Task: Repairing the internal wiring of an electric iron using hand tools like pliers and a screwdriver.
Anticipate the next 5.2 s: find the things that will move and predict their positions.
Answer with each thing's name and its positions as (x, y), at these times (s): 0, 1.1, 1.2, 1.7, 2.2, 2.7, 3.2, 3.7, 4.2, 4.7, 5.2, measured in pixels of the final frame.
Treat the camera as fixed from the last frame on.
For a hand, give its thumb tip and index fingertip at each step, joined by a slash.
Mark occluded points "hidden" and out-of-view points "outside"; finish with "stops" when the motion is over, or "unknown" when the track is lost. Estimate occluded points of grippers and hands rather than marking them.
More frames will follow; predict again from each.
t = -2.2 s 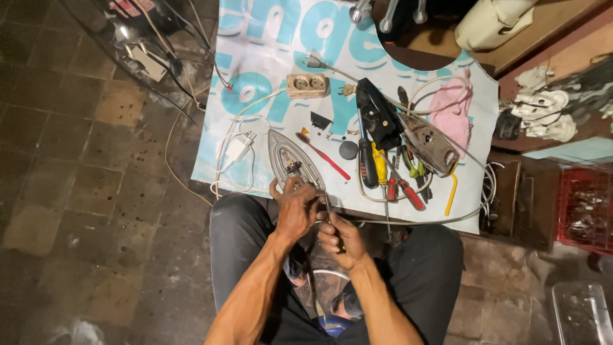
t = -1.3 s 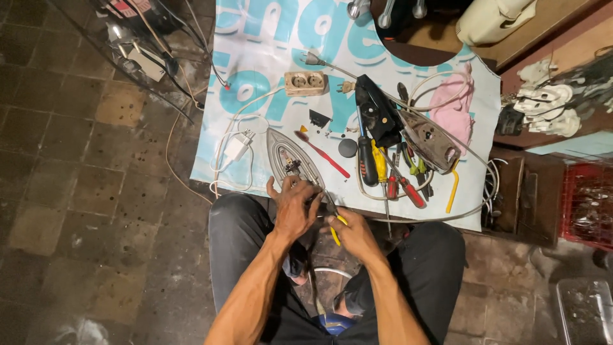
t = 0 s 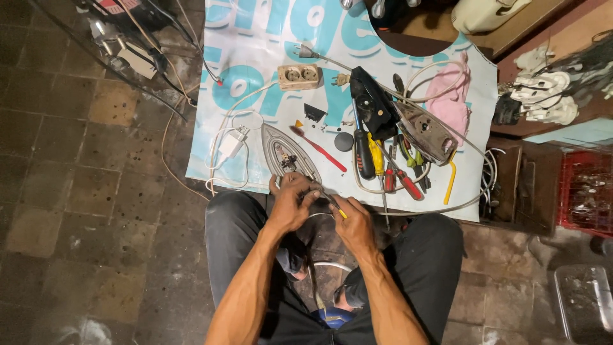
yellow-handled pliers: (338, 209) (336, 210) (337, 211) (340, 210) (338, 209) (366, 192) (359, 158) (356, 162) stops
left hand: (320, 192)/(319, 194) (320, 194)/(321, 191) (319, 193)/(321, 190) (321, 195)/(319, 192) (321, 193)/(320, 191) (313, 195)/(318, 189) (307, 203)/(308, 185) (311, 193)/(308, 189) (309, 191)/(312, 188) stops
right hand: (330, 207)/(328, 197) (329, 204)/(328, 191) (330, 204)/(331, 188) (332, 205)/(333, 190) (332, 205)/(332, 190) (361, 193)/(370, 182) (346, 164)/(348, 161) (335, 181)/(336, 178) (320, 191)/(318, 186) stops

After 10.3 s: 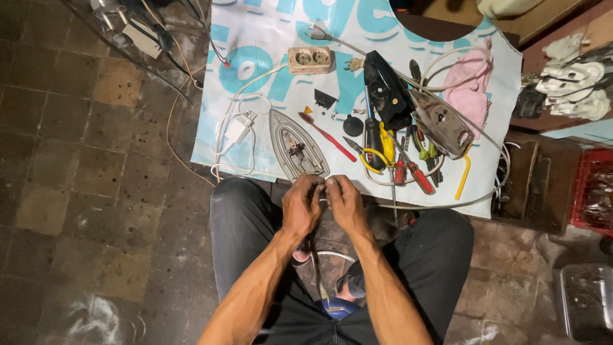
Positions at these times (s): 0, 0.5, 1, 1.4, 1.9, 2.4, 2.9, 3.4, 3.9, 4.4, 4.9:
left hand: (322, 186)/(325, 183) (320, 187)/(324, 184) (317, 191)/(324, 185) (316, 197)/(321, 185) (319, 191)/(313, 188) (317, 194)/(314, 190) (317, 203)/(314, 190) (314, 200)/(312, 189) (303, 189)/(295, 186) (303, 193)/(298, 186) (305, 189)/(303, 186)
right hand: (331, 182)/(326, 186) (331, 183)/(326, 187) (331, 184)/(329, 180) (332, 183)/(329, 181) (329, 184)/(328, 183) (332, 182)/(329, 188) (332, 182)/(326, 189) (330, 183)/(325, 185) (326, 184)/(324, 177) (322, 175)/(318, 168) (328, 175)/(323, 165)

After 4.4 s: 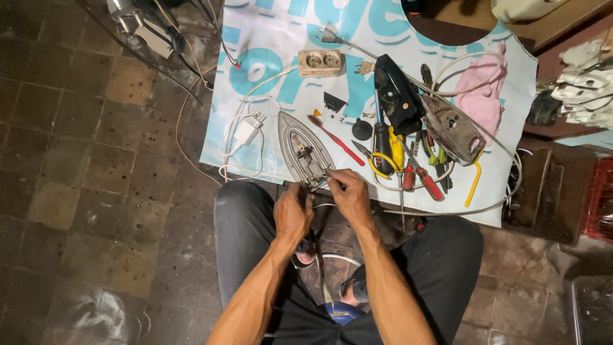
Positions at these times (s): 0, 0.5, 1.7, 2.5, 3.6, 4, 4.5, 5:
left hand: (310, 197)/(305, 189) (313, 192)/(311, 190) (314, 183)/(304, 165) (317, 181)/(313, 161) (317, 177)/(316, 162) (323, 180)/(316, 164) stops

